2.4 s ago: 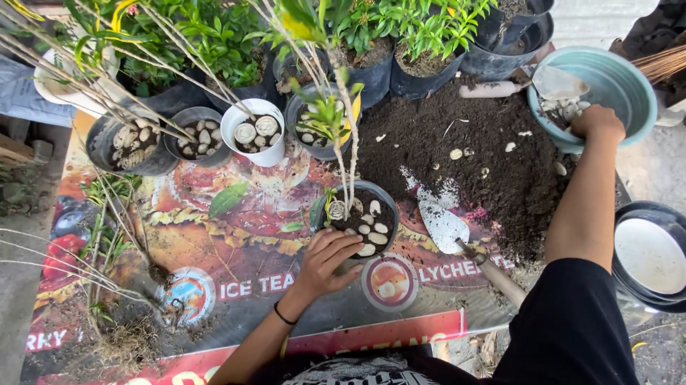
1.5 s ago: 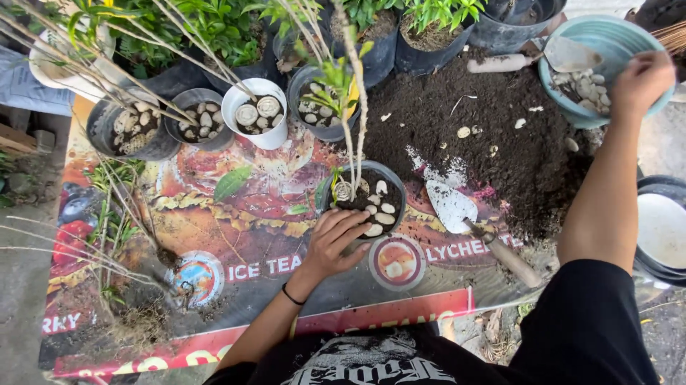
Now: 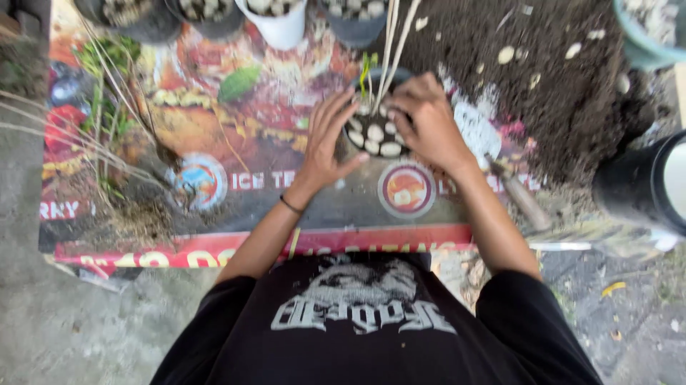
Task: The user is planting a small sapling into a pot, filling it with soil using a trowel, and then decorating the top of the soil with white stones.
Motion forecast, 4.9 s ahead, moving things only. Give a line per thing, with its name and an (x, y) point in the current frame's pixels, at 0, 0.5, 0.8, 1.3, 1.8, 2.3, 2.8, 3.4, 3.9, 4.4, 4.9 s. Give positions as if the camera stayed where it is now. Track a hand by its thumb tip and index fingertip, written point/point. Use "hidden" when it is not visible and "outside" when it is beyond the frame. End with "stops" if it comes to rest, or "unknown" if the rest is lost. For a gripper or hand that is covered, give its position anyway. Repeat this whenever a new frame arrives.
oval white stone: hidden hidden hidden hidden hidden hidden hidden outside (420, 78) (401, 101) (402, 105)
left hand: (371, 154)/(356, 102) (369, 160)/(355, 112) (367, 158)/(353, 110) (367, 156)/(350, 108) (400, 175)/(397, 123) (403, 171)/(396, 124) (404, 173)/(400, 125) (401, 161)/(401, 126) (385, 171)/(401, 152) (373, 170)/(378, 154) (372, 169)/(376, 155)
right hand: (396, 116)/(387, 101) (380, 134)/(379, 121) (380, 133)/(380, 123) outside/(545, 8) (642, 24)/(649, 23) (647, 28)/(667, 26) outside outside (429, 81)/(427, 71) (410, 105)/(407, 101) (420, 112)/(402, 94)

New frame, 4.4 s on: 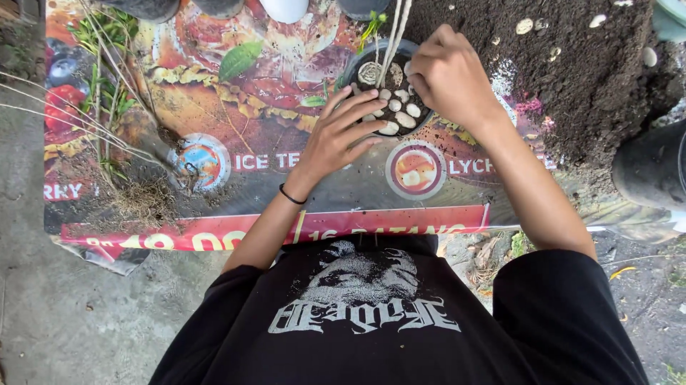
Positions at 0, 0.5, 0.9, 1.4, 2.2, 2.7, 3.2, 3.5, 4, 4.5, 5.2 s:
dark plastic pot with sapling and stones: (388, 90) (390, 94) (392, 91) (382, 95) (370, 92) (364, 104) (374, 94) (372, 98) (273, 107) (122, 76) (102, 24)
metal trowel with wooden handle: (527, 125) (527, 125) (527, 125) (527, 125) (493, 146) (482, 153) (424, 130) (438, 130) (473, 133) (493, 135) (516, 164)
oval white stone: (409, 68) (411, 73) (402, 75) (393, 78) (393, 78) (393, 78) (393, 78) (393, 78) (284, 84) hidden hidden
left hand: (378, 144)/(383, 127) (377, 143)/(382, 128) (381, 149)/(386, 132) (377, 150)/(358, 104) (373, 144)/(337, 71) (362, 157)/(318, 83) (355, 145)/(336, 127) (356, 145)/(337, 129) (272, 154)/(247, 147) (139, 100)/(108, 111) (473, 155)/(483, 132)
right hand: (419, 72)/(416, 68) (430, 80)/(410, 59) (424, 88)/(409, 65) (434, 106)/(420, 77) (499, 166)/(513, 155) (492, 179)/(504, 173) (439, 155)/(444, 146) (445, 151)/(446, 143) (487, 157)/(488, 152) (507, 164)/(511, 164) (500, 193)/(509, 184)

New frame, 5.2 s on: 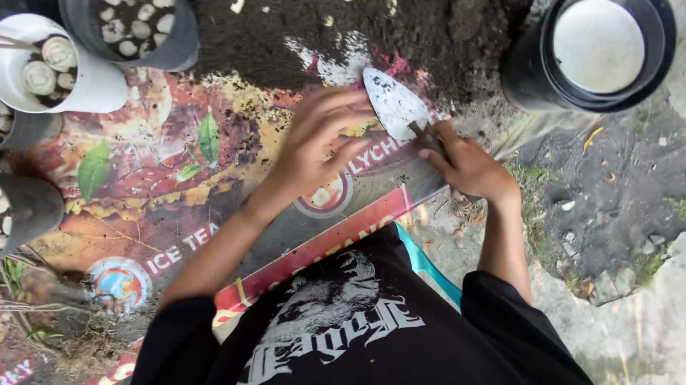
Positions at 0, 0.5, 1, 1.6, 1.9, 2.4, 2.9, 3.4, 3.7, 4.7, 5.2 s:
metal trowel with wooden handle: (416, 128) (434, 141) (439, 137) (438, 140) (438, 143) (442, 141) (428, 137) (424, 136) (412, 137) (368, 198) (344, 28)
small white plastic pot: (598, 45) hidden hidden (618, 66) (607, 61) (604, 59) outside (271, 103) (219, 172) (221, 161) (209, 163)
right hand: (424, 154)/(432, 138) (427, 158)/(437, 134) (428, 154)/(436, 128) (427, 156)/(430, 124) (425, 155)/(430, 128) (431, 153)/(434, 126) (428, 152)/(426, 138) (424, 162)/(432, 142) (420, 166)/(424, 142) (397, 212)/(396, 186) (351, 41)/(368, 39)

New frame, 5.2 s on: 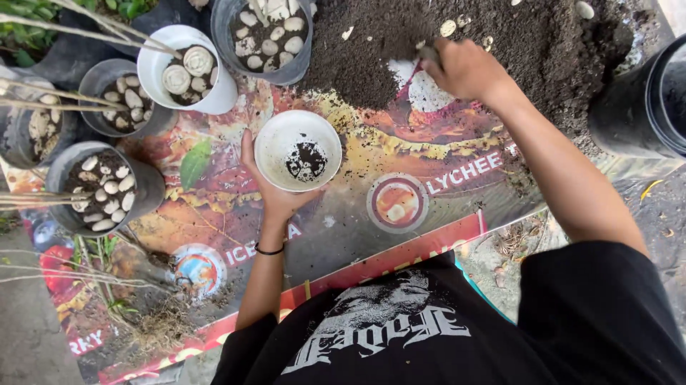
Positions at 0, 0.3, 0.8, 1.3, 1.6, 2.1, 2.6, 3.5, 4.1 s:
metal trowel with wooden handle: (427, 53) (417, 65) (451, 59) (436, 76) (405, 110) (443, 99) (347, 229) (424, 95) (441, 98)
small white plastic pot: (298, 151) (300, 153) (305, 148) (336, 89) (356, 92) (327, 110) (188, 205) (274, 186) (308, 160)
left hand: (327, 184)/(245, 135) (327, 183)/(254, 135) (327, 180)/(257, 129) (361, 131)/(277, 64) (382, 127)/(302, 59) (355, 149)/(275, 93) (241, 214)/(129, 222) (310, 213)/(218, 186) (338, 193)/(251, 150)
right hand: (428, 66)/(442, 67) (426, 69)/(416, 77) (463, 78)/(443, 72) (457, 112)/(436, 94) (423, 169)/(420, 126) (455, 160)/(453, 127) (375, 235)/(356, 237) (434, 98)/(425, 98) (457, 126)/(440, 112)

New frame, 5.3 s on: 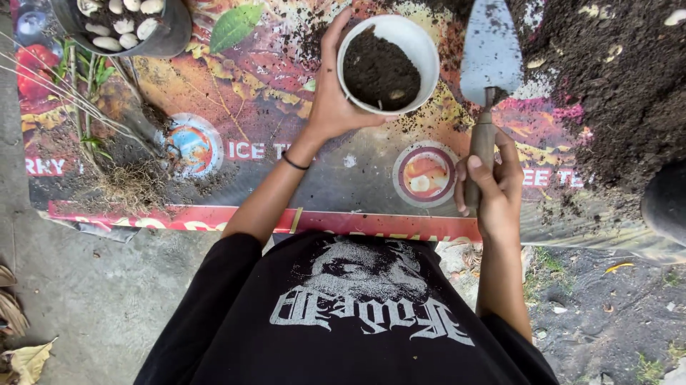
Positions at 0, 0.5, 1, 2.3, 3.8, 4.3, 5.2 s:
metal trowel with wooden handle: (488, 105) (598, 122) (520, 128) (470, 138) (564, 120) (517, 115) (507, 102)
small white plastic pot: (388, 64) hidden hidden (376, 78) (391, 68) (388, 65) (378, 83)
leafy sapling with bushy roots: (91, 144) (91, 144) (91, 144) (91, 144) (91, 144) (91, 144) (55, 179)
right hand: (471, 160)/(484, 128) (552, 166)/(574, 142) (503, 181)/(514, 151) (486, 171)/(468, 146) (520, 189)/(561, 143) (491, 175)/(520, 133) (492, 155)/(511, 121)

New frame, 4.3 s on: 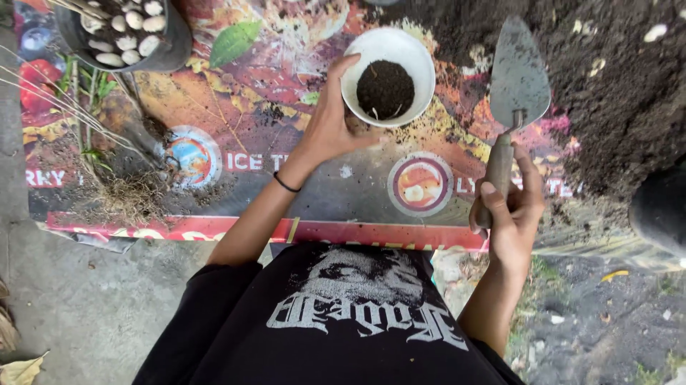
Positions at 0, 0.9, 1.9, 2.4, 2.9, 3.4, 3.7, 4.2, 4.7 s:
metal trowel with wooden handle: (511, 128) (502, 116) (506, 116) (508, 115) (504, 119) (500, 124) (505, 122) stops
small white plastic pot: (388, 77) (364, 102) stops
leafy sapling with bushy roots: (91, 155) (57, 177) (48, 200) (67, 205) (67, 205) (30, 221) (1, 256) outside outside
thin leafless sapling with pale stems: (107, 130) (107, 130) (107, 130) (107, 130) (107, 130) (107, 130) (107, 130) (75, 171) (60, 155)
slender sapling with dark root clump: (137, 104) (137, 104) (137, 104) (137, 104) (137, 104) (152, 130) (120, 134) hidden hidden
left hand: (384, 135)/(351, 60) (62, 149)/(51, 142) (41, 186)/(18, 186) (131, 83)/(105, 80) (93, 124)/(70, 115) (33, 191)/(47, 205) outside outside outside
right hand: (486, 186)/(514, 146) (487, 167)/(506, 134) (493, 168)/(510, 133) (493, 165)/(513, 128) (490, 168)/(508, 131) (489, 172)/(508, 136) stops

